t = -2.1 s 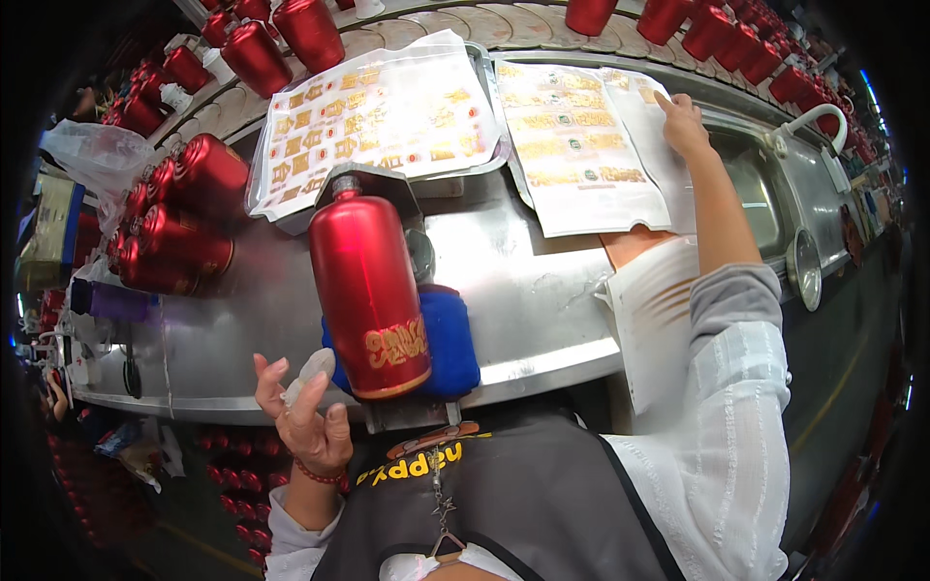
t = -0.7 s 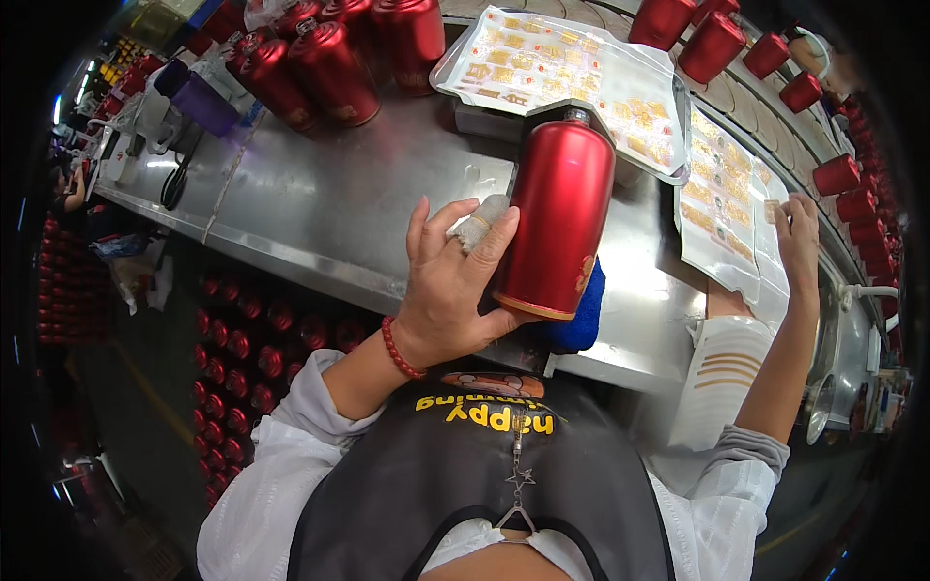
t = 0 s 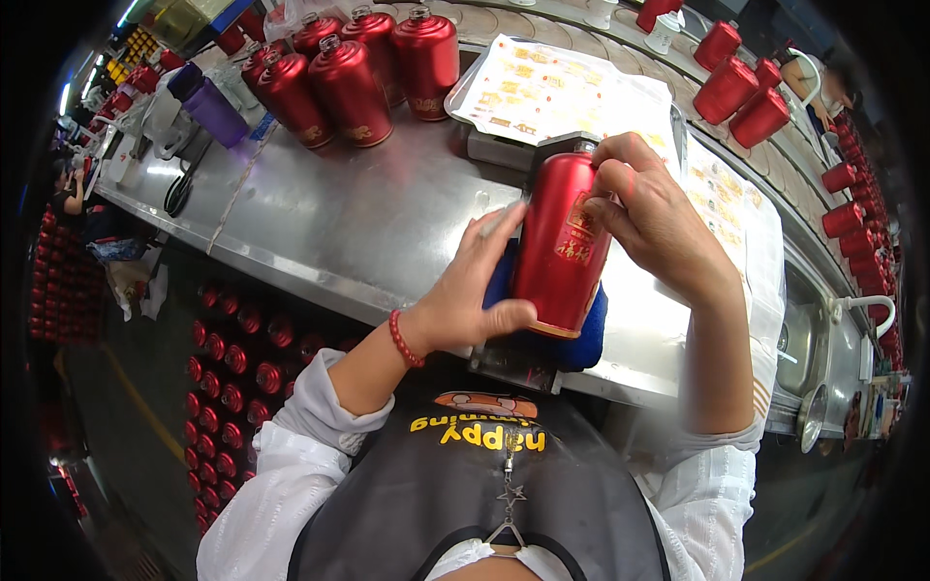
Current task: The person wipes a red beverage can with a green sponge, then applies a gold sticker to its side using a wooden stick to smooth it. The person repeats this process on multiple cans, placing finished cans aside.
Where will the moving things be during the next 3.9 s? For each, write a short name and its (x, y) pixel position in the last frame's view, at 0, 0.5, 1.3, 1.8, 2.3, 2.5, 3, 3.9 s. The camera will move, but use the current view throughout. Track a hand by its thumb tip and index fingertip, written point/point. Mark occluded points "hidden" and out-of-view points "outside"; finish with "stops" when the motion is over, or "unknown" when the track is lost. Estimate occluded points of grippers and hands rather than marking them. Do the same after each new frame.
green squeegee with black grip: (699, 230) (642, 233) (640, 239) (589, 234) (650, 251) (658, 249) (558, 204) (654, 260)
left hand: (539, 326)/(517, 204) (564, 219)/(539, 164) (574, 220)/(539, 166) (557, 207)/(543, 164) (565, 237)/(596, 186) (577, 292)/(606, 241) (542, 329)/(518, 229) (537, 319)/(574, 267)
right hand: (592, 203)/(606, 194) (600, 252)/(597, 210) (592, 263)/(606, 208) (595, 245)/(600, 230) (646, 228)/(655, 228) (655, 229)/(664, 226) (555, 207)/(564, 196) (646, 242)/(651, 233)

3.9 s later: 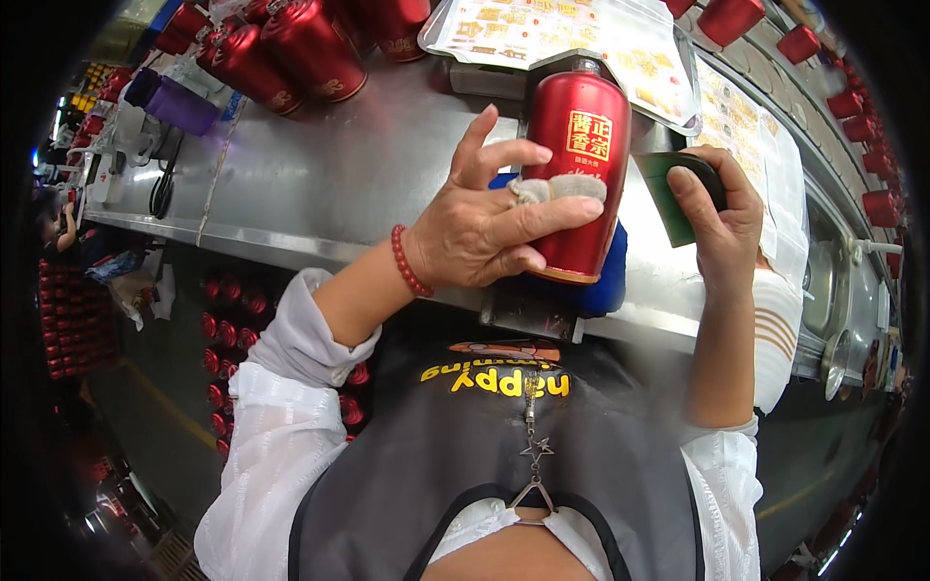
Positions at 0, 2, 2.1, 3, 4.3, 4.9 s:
red bottle with gold base band: (571, 171) (172, 146) (178, 138) (167, 148) stops
red embossed bottle: hidden hidden hidden outside (578, 166) (578, 152)
left hand: (552, 266)/(590, 203) (129, 136)/(130, 143) (137, 128)/(135, 139) (236, 47)/(230, 28) (590, 107)/(579, 104) (581, 116)/(570, 104)
right hand: (669, 171)/(672, 161) (688, 139)/(668, 103) (702, 120)/(680, 86) outside (699, 87)/(682, 73) (686, 61)/(678, 53)

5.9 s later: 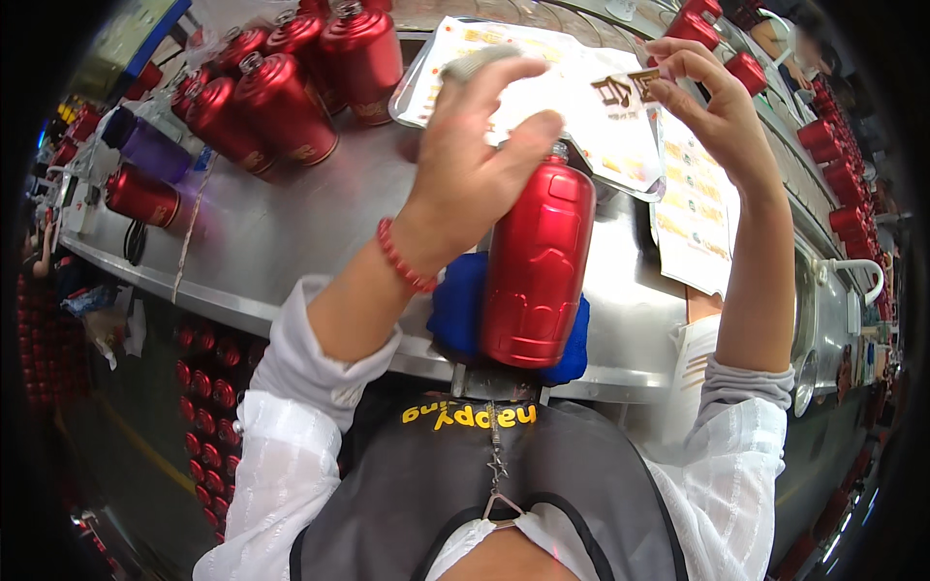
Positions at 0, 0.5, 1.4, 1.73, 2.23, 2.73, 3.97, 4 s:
gold decal with two large characters: (628, 87) (620, 327) (684, 351) (659, 355) (632, 394) (619, 444) (564, 256) (566, 255)
green squeegee with black grip: hidden (643, 256) (657, 284) (672, 286) (670, 316) (687, 284) (612, 197) (619, 200)
left hand: (560, 125)/(538, 68) (592, 222)/(576, 222) (592, 285)/(595, 258) (583, 292)/(581, 278) (568, 324)/(577, 289) (525, 349)/(492, 242) (536, 259)/(495, 183) (528, 257)/(492, 185)
right hand: (653, 89)/(663, 84) (601, 227)/(591, 224) (605, 278)/(628, 271) (627, 307)/(635, 264) (612, 315)/(626, 301) (625, 267)/(640, 256) (571, 188)/(582, 186) (574, 187)/(586, 186)

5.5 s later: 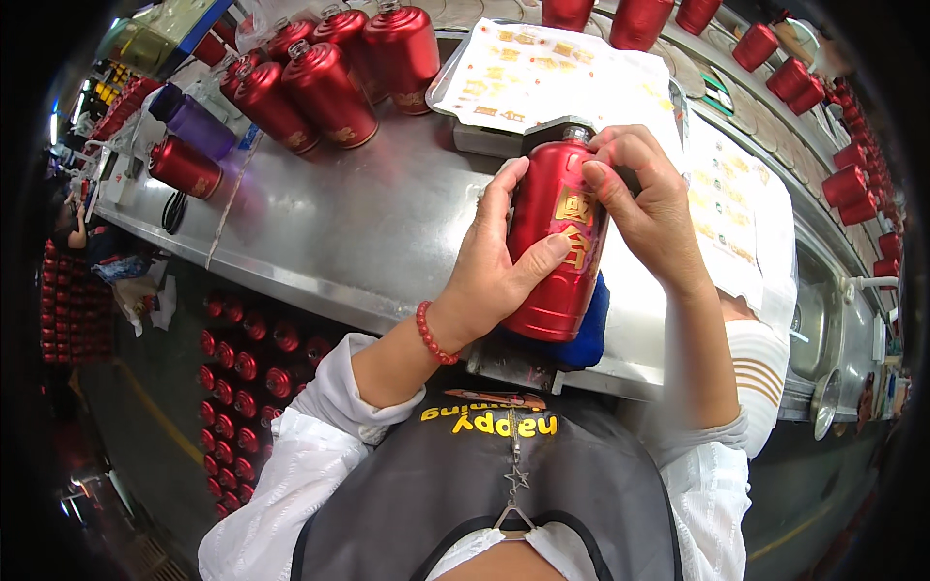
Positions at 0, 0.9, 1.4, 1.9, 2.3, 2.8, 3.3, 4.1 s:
left hand: (564, 234)/(529, 170) (564, 235)/(527, 164) (564, 242)/(525, 172) (565, 244)/(525, 173) (564, 240)/(524, 169) (549, 230)/(524, 169) (556, 202)/(531, 156) (562, 174)/(566, 136)
right hand: (586, 167)/(603, 172) (583, 162)/(601, 166) (583, 166)/(601, 170) (583, 167)/(602, 169) (603, 152)/(603, 141) (592, 242)/(616, 186) (577, 255)/(614, 189) (575, 259)/(615, 190)

